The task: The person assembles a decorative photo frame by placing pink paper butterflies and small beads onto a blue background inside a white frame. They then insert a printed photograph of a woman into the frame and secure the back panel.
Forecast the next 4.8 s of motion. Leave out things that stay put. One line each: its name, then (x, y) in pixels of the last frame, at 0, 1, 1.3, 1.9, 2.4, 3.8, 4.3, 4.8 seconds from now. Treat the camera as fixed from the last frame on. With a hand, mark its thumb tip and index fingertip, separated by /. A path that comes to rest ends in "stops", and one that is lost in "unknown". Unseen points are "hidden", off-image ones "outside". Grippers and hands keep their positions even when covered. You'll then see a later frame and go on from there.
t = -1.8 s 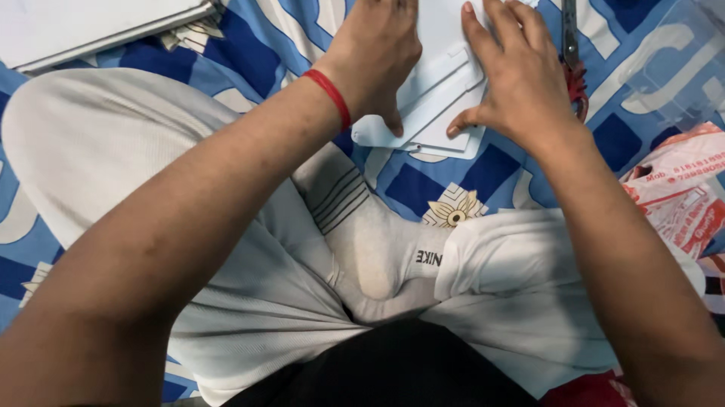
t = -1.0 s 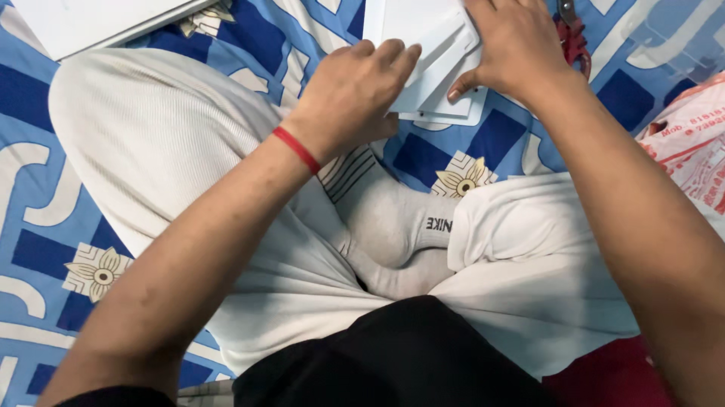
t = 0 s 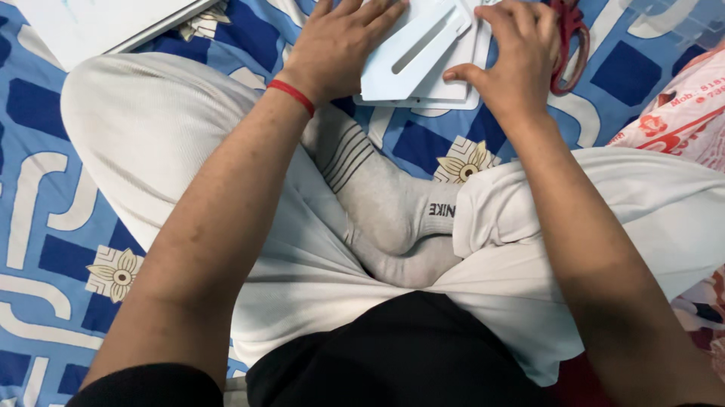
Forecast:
white photo frame back panel with stand: (421, 43) (445, 34) (450, 36) (456, 35) (449, 36) (428, 45) (413, 49) (418, 47)
left hand: (376, 68)/outside (471, 78)/(492, 20) (475, 87)/(498, 14) stops
right hand: (450, 80)/(484, 21) (495, 66)/(503, 57) (499, 68)/(506, 58) (501, 60)/(509, 53) (500, 59)/(506, 55) (497, 63)/(504, 55) (498, 77)/(498, 66) (486, 76)/(513, 48)

